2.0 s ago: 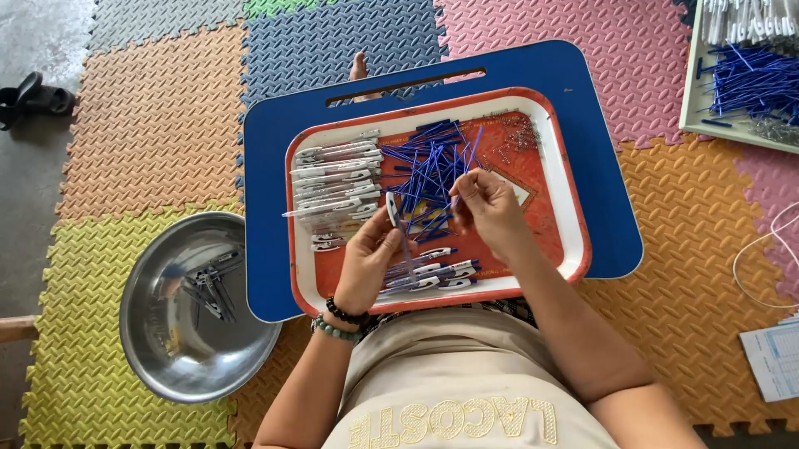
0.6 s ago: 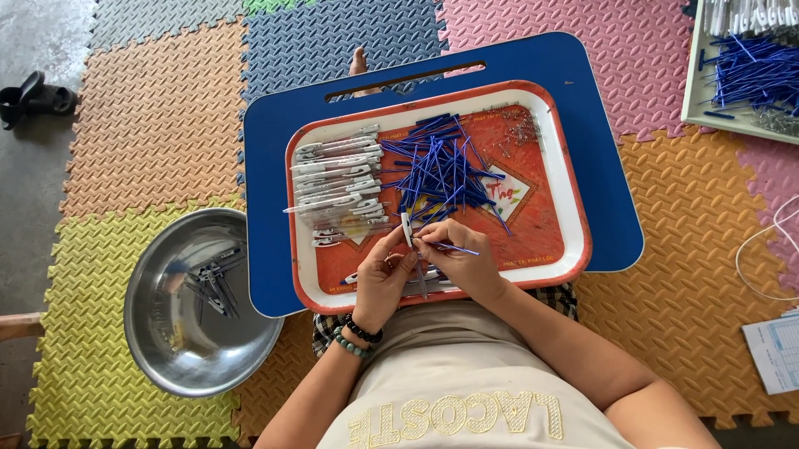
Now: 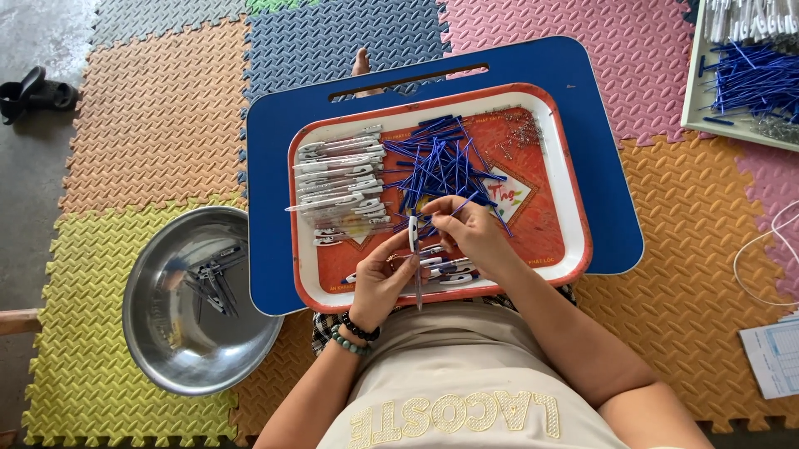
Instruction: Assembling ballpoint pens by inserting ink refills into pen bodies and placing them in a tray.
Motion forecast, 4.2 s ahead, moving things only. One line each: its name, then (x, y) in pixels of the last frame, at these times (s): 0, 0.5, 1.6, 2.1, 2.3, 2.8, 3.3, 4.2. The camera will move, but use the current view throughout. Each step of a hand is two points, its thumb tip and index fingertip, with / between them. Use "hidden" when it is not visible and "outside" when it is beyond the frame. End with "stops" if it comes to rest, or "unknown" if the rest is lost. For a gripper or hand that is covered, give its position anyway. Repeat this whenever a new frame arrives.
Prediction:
clear pen body with white clip: (416, 258) (422, 264) (411, 270) (385, 268) (382, 259) (330, 237) hidden hidden
blue ink refill: hidden (434, 203) (429, 211) (436, 214) (432, 223) (437, 226) (546, 114) (449, 237)
left hand: (415, 260)/(408, 230) (422, 267)/(419, 236) (408, 256)/(413, 243) (382, 249)/(395, 253) (373, 244)/(390, 246) (344, 223)/(347, 217) (319, 192)/(326, 183) (387, 259)/(388, 249)
right hand: (437, 218)/(427, 211) (443, 178)/(438, 183) (425, 207)/(423, 219) (438, 201)/(436, 215) (430, 209)/(431, 225) (438, 210)/(435, 224) (554, 99)/(545, 109) (449, 242)/(449, 238)

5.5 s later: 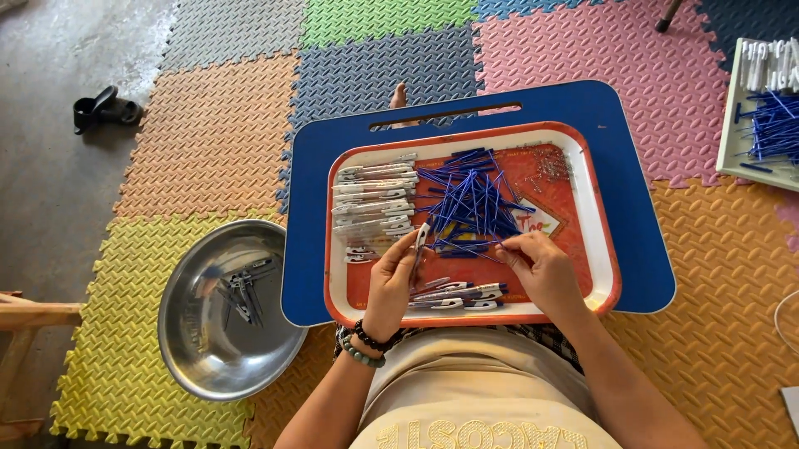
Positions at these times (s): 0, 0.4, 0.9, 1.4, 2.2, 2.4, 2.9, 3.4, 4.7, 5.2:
clear pen body with white clip: (417, 253) (438, 273) (435, 272) (434, 270) (433, 269) (435, 273) (442, 281) (441, 298) (412, 287) (398, 272)
blue ink refill: (481, 243) (489, 239) (483, 258) (474, 269) (485, 247) hidden hidden hidden hidden hidden
blue ink refill: hidden hidden hidden hidden hidden hidden hidden (482, 219) (461, 243) (457, 251)
left hand: (410, 253)/(421, 235) (433, 268)/(430, 242) (430, 272)/(429, 244) (429, 267)/(429, 238) (428, 269)/(425, 239) (429, 272)/(427, 244) (437, 277)/(439, 248) (439, 292)/(446, 255) (412, 267)/(429, 272) (400, 259)/(421, 268)
right hand: (497, 254)/(499, 250) (464, 253)/(464, 249) (447, 261)/(454, 256) (438, 267)/(445, 265) (448, 244)/(452, 232) (465, 238)/(477, 194) (448, 228)/(453, 241) (515, 177)/(503, 189) (468, 231)/(463, 242) (463, 238)/(458, 251)

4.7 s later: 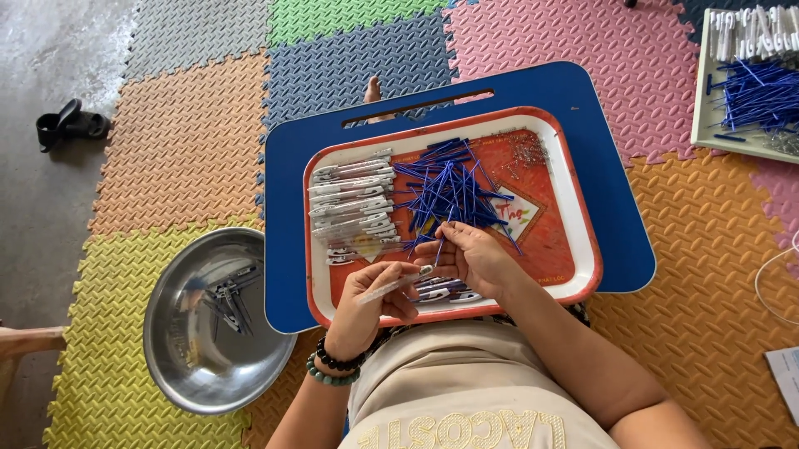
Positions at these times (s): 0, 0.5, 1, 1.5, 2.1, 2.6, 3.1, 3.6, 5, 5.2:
clear pen body with white clip: (395, 286) (380, 271) (340, 236) (346, 191) (340, 199) stops
clear pen body with white clip: hidden hidden hidden hidden (402, 282) (395, 282) (380, 261) (422, 272) (424, 277) (430, 282)
blue ink refill: (443, 237) (440, 245) (452, 235) (548, 109) (531, 132) (530, 193) (491, 216) (468, 242) hidden hidden
left hand: (394, 265)/(412, 269) (381, 258)/(404, 265) (336, 218)/(347, 222) (322, 193)/(322, 199) (388, 278)/(392, 273) (367, 302)/(365, 289) (361, 245)/(364, 233) (418, 265)/(418, 240) (420, 272)/(419, 245) (424, 278)/(424, 251)
right hand: (450, 224)/(445, 235) (445, 231)/(442, 245) (460, 220)/(454, 233) (558, 97)/(544, 109) (525, 127)/(521, 145) (535, 178)/(520, 199) (499, 200)/(483, 219) (436, 257)/(442, 251) (450, 249)/(453, 203) (433, 237)/(431, 240)

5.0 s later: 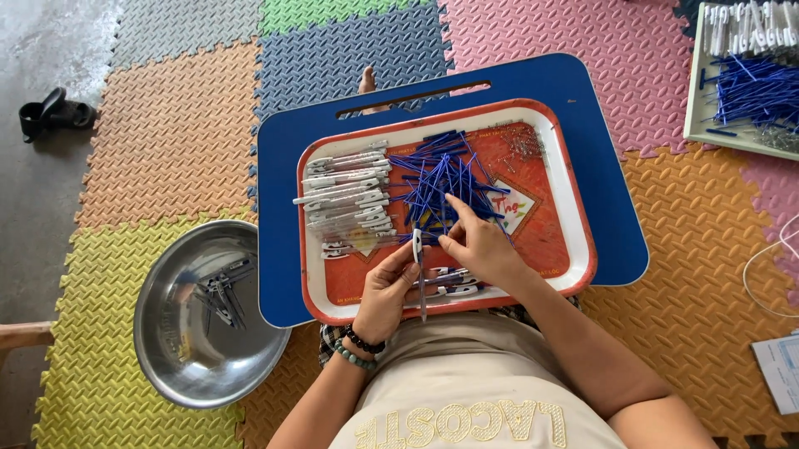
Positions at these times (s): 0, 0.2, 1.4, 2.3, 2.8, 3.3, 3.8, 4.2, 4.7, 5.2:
clear pen body with white clip: (419, 272) (425, 276) (405, 272) (363, 251) (345, 202) hidden hidden hidden hidden hidden
clear pen body with white clip: hidden hidden hidden (413, 280) (413, 280) (413, 280) (413, 280) (415, 273) (404, 266) (420, 275)
blue ink refill: hidden hidden (428, 244) (486, 193) (548, 120) (560, 133) (512, 211) (525, 207) (488, 228) (472, 270)
left hand: (415, 266)/(414, 240) (419, 273)/(419, 246) (406, 252)/(416, 248) (348, 234)/(362, 227) (323, 209)/(315, 199) (319, 215)/(294, 186) (417, 282)/(421, 264) (414, 279)/(418, 266) (403, 268)/(408, 241) (420, 275)/(417, 242)
right hand: (446, 243)/(448, 198) (428, 231)/(427, 234) (432, 235)/(411, 240) (488, 188)/(470, 192) (542, 114)/(532, 122) (549, 131)/(532, 139) (496, 213)/(491, 221) (507, 205)/(499, 216) (462, 238)/(466, 239) (428, 274)/(438, 268)

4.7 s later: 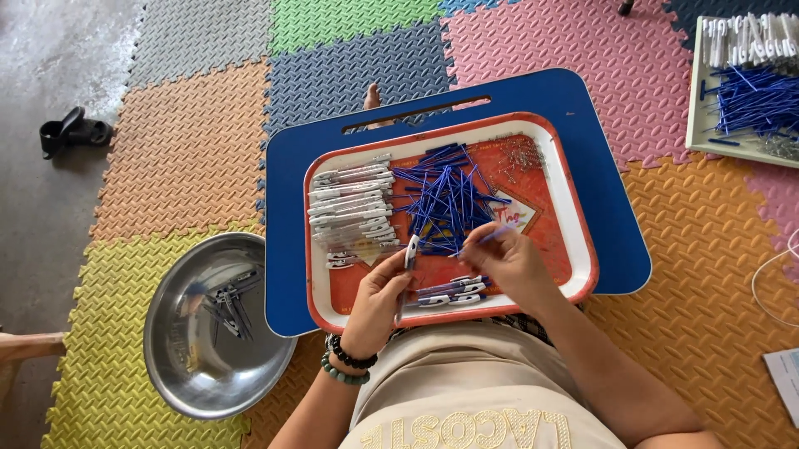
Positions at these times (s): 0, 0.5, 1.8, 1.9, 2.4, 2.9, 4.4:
clear pen body with white clip: (406, 274) (422, 283) (420, 284) (421, 284) (426, 295) (420, 300) (383, 307)
blue ink refill: (489, 237) (473, 278) (470, 231) hidden hidden hidden hidden
left hand: (406, 277)/(411, 250) (422, 284)/(419, 251) (420, 283)/(418, 255) (420, 283)/(418, 254) (427, 294)/(428, 266) (419, 296)/(420, 266) (389, 282)/(398, 279)
right hand: (463, 247)/(467, 248) (429, 282)/(439, 276) (448, 249)/(453, 215) (448, 248)/(454, 204) (428, 239)/(432, 249) (454, 209)/(458, 195) (452, 234)/(437, 244)

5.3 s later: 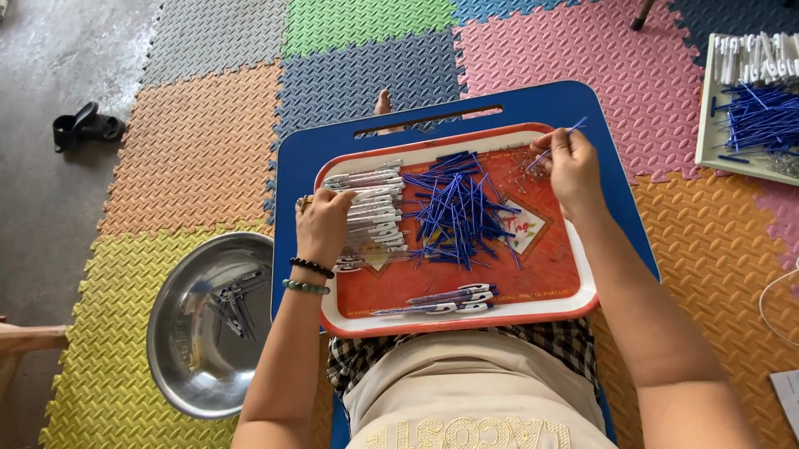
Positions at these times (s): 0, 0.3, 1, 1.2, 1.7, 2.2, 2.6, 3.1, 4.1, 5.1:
clear pen body with white clip: hidden (447, 292) (452, 285) (441, 263) (431, 276) (434, 278) (425, 277) (426, 287) (420, 296) (392, 301)
blue ink refill: (556, 145) (543, 150) (510, 209) (521, 217) (483, 268) (483, 279) (470, 284) hidden hidden hidden
left hand: (350, 203)/(355, 196) (376, 224)/(377, 224) (439, 286)/(444, 280) (429, 276)/(438, 265) (436, 288)/(431, 250) (441, 292)/(432, 255) (430, 283)/(422, 251) (428, 289)/(424, 260) (423, 300)/(423, 271) (394, 284)/(401, 281)
right hand: (564, 127)/(542, 143) (540, 138)/(520, 153) (490, 222)/(489, 216) (495, 229)/(493, 225) (442, 273)/(454, 265) (440, 274)/(451, 277) (433, 269)/(441, 270) (449, 225)/(463, 191) (452, 223)/(437, 222) (440, 246)/(425, 250)

